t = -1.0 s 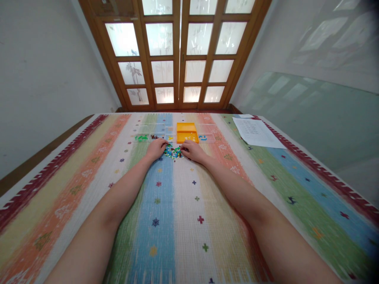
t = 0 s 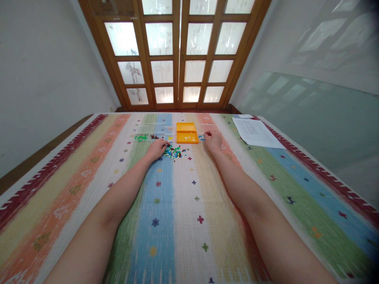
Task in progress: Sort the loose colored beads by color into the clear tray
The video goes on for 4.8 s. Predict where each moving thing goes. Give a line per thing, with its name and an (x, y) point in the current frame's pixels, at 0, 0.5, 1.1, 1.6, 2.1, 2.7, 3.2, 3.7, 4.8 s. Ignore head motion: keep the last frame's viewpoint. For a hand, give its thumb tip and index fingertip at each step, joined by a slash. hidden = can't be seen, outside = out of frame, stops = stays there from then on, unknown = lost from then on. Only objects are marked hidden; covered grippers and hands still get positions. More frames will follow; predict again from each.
small green bead: hidden (167, 145) (163, 138) (141, 134) hidden hidden hidden hidden hidden
small dark brown bead: hidden hidden hidden hidden hidden (167, 147) (165, 142) (152, 136) hidden
left hand: (166, 146)/(171, 146) (166, 146)/(168, 146) (161, 140)/(163, 140) (140, 135)/(140, 134) (155, 139)/(158, 139) (167, 148)/(169, 148) (164, 144)/(165, 144) (151, 136)/(151, 137) (167, 152)/(166, 152)
right hand: (207, 134)/(205, 135) (203, 135)/(201, 135) (199, 137)/(196, 136) (197, 137)/(195, 137) (196, 137)/(194, 138) stops

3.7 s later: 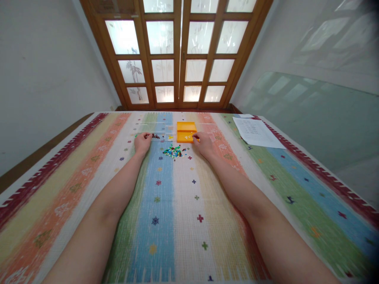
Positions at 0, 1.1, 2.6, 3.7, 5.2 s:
small green bead: hidden (167, 148) (142, 133) hidden hidden
small green bead: hidden hidden hidden (167, 150) (140, 134)
left hand: (151, 135)/(152, 136) (167, 151)/(166, 151) (141, 134)/(141, 134) (165, 154)/(167, 152) (139, 135)/(141, 134)

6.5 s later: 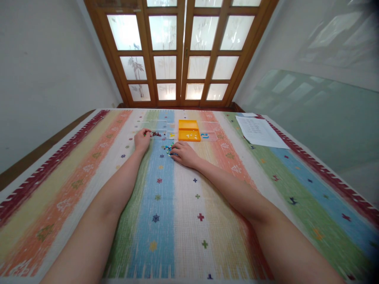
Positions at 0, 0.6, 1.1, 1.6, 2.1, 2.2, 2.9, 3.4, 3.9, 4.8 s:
small blue bead: hidden (175, 149) (205, 132) (209, 131) hidden hidden hidden hidden hidden hidden
small blue bead: hidden hidden hidden hidden hidden (187, 147) (187, 145) (209, 130) (212, 131) hidden
small dark brown bead: hidden hidden hidden hidden hidden hidden hidden hidden (169, 146) (162, 136)
left hand: (148, 133)/(151, 132) (150, 134)/(153, 132) (153, 135)/(157, 134) (154, 135)/(157, 134) (154, 135)/(157, 134) (154, 135)/(157, 134) (161, 139)/(163, 139) (166, 147)/(168, 147) (168, 148)/(170, 148) (163, 137)/(163, 137)
right hand: (171, 156)/(170, 155) (175, 152)/(174, 152) (206, 132)/(204, 132) (211, 132)/(210, 132) (195, 142)/(192, 143) (192, 147)/(189, 149) (188, 146)/(187, 147) (211, 131)/(209, 130) stops

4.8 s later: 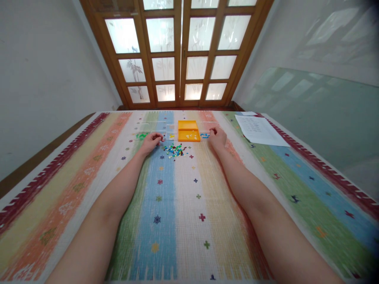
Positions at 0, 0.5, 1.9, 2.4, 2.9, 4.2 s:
small dark brown bead: (162, 137) (154, 134) hidden hidden hidden hidden
left hand: (163, 139)/(163, 138) (153, 135)/(154, 134) (164, 152)/(166, 151) (164, 148)/(164, 149) (164, 147)/(164, 148) (161, 138)/(164, 136)
right hand: (212, 131)/(209, 131) (202, 134)/(199, 134) (200, 135)/(197, 134) (194, 138)/(190, 138) (182, 153)/(180, 153) (180, 153)/(178, 154)

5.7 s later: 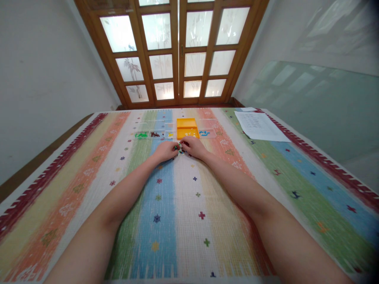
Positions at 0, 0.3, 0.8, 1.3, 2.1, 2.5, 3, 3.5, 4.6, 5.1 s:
small yellow bead: hidden hidden (179, 147) (168, 137) (166, 132) hidden hidden hidden hidden hidden
small yellow bead: hidden hidden hidden hidden hidden hidden hidden (173, 145) (168, 130) hidden
left hand: (176, 151)/(179, 151) (176, 151)/(178, 150) (178, 151)/(178, 151) (167, 139)/(168, 139) (166, 135)/(166, 133) (171, 143)/(172, 144) (171, 146)/(172, 146) (171, 148)/(171, 147) (167, 132)/(168, 132) (170, 142)/(170, 143)

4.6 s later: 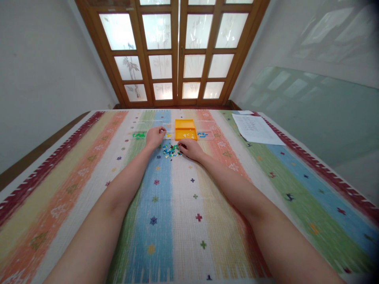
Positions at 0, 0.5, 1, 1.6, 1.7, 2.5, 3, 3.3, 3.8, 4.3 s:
small yellow bead: hidden hidden hidden hidden hidden hidden (164, 148) (166, 143) (166, 131) hidden
left hand: (165, 132)/(166, 132) (168, 143)/(168, 144) (166, 152)/(166, 151) (161, 152)/(164, 151) (161, 152)/(164, 151) (161, 149)/(164, 149) (163, 152)/(165, 153) (165, 145)/(167, 145) (164, 134)/(166, 133) (174, 147)/(175, 147)

